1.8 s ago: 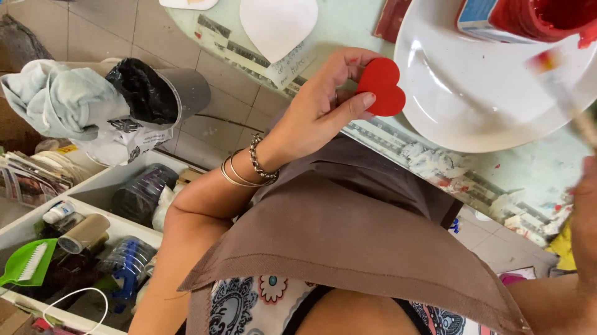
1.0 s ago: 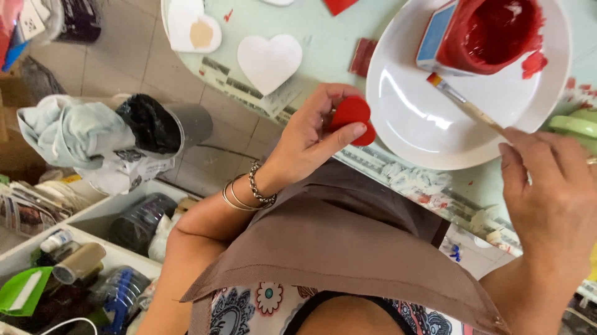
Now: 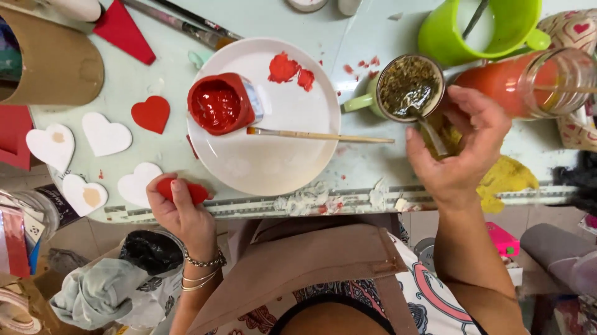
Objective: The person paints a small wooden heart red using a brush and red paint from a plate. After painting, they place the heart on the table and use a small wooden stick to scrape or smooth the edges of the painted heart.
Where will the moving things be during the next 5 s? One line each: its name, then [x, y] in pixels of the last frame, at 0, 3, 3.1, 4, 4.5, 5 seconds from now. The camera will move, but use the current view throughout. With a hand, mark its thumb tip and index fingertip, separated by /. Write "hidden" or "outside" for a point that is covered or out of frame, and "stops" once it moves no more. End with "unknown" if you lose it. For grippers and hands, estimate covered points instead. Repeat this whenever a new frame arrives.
red painted wooden heart: [183, 191] [186, 176] [187, 179] [201, 227] [304, 222] [347, 194]
reddish sandpaper square: [191, 146] [191, 146] [191, 146] [197, 199] [327, 233] [380, 244]
left hand: [171, 183]/[177, 182] [141, 204]/[135, 189] [138, 211]/[130, 199] [151, 288]/[146, 265] [283, 271]/[263, 239] [340, 232]/[325, 203]
right hand: [413, 128]/[468, 94] [342, 141]/[345, 135] [287, 176]/[287, 170] [168, 221]/[176, 225] [314, 241]/[324, 229] [376, 236]/[377, 236]

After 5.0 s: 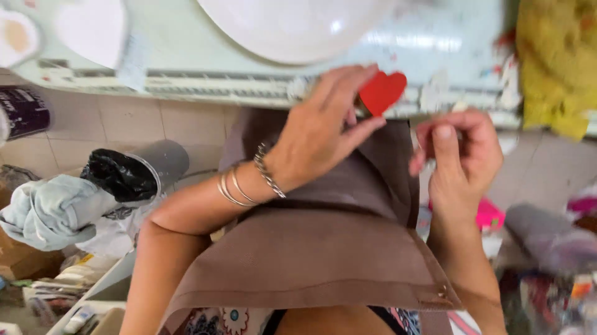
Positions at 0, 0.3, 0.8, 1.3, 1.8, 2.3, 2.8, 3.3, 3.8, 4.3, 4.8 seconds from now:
red painted wooden heart: [382, 92] [389, 80] [384, 77] stops
reddish sandpaper square: [427, 149] [400, 138] [334, 157] [319, 143] [293, 132] hidden hidden hidden hidden hidden hidden
colorful cardboard tube: hidden hidden hidden hidden outside [124, 165] [258, 111] [223, 83] [200, 89] [131, 60] [204, 109]
left hand: [380, 122]/[373, 67] [367, 119]/[355, 74] outside unknown
right hand: [442, 121]/[436, 128] [406, 128]/[417, 131] [329, 165]/[342, 152] [313, 144]/[324, 133] [286, 131]/[307, 122] [184, 217]/[177, 184] [281, 151]/[297, 85] [236, 113]/[248, 118] [215, 137]/[220, 132] [151, 113]/[146, 109] [223, 147]/[215, 154]

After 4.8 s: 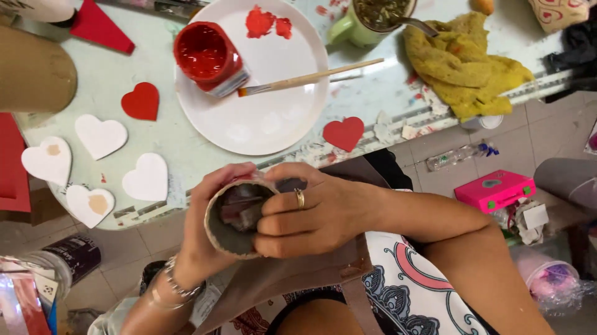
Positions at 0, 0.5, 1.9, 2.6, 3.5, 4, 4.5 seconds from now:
reddish sandpaper square: hidden hidden [398, 183] [329, 214] [318, 221] [316, 221] [311, 208]
colorful cardboard tube: [243, 212] [356, 208] [342, 196] [322, 203] [316, 198] [319, 201] [316, 193]
folded purplish sandpaper strip: hidden hidden hidden hidden [321, 202] [321, 201] [314, 193]
left hand: [272, 236]/[249, 169] [367, 229]/[347, 179] [345, 190]/[323, 174] [335, 210]/[305, 179] [334, 207]/[300, 175] [339, 220]/[304, 178] [335, 199]/[298, 171]
right hand: [261, 230]/[258, 235] [382, 233]/[367, 235] [405, 183]/[412, 176] [330, 196]/[328, 203] [344, 208]/[326, 211] [330, 204]/[328, 204] [327, 188]/[328, 198]

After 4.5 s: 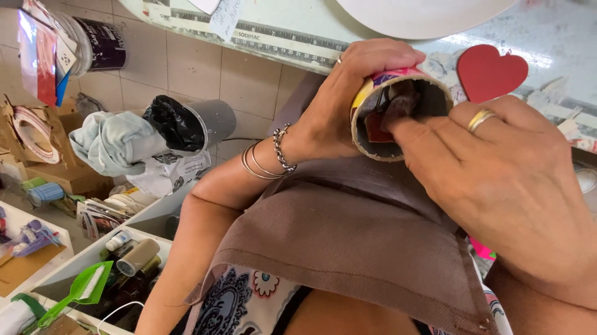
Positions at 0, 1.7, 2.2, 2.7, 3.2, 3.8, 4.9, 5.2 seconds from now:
folded purplish sandpaper strip: [399, 110] [445, 173] [532, 143] [560, 111] [508, 72] [502, 87] [512, 79] [508, 80]
left hand: [416, 138]/[406, 63] outside [273, 48]/[258, 49] [465, 96]/[479, 72] [457, 87]/[463, 69] [454, 83]/[460, 69] stops
right hand: [423, 115]/[413, 130] [439, 188]/[473, 164] [530, 140]/[523, 134] [553, 111]/[551, 105] [515, 60]/[513, 55] [504, 73]/[503, 68] [511, 62]/[516, 63] [508, 66]/[508, 63]

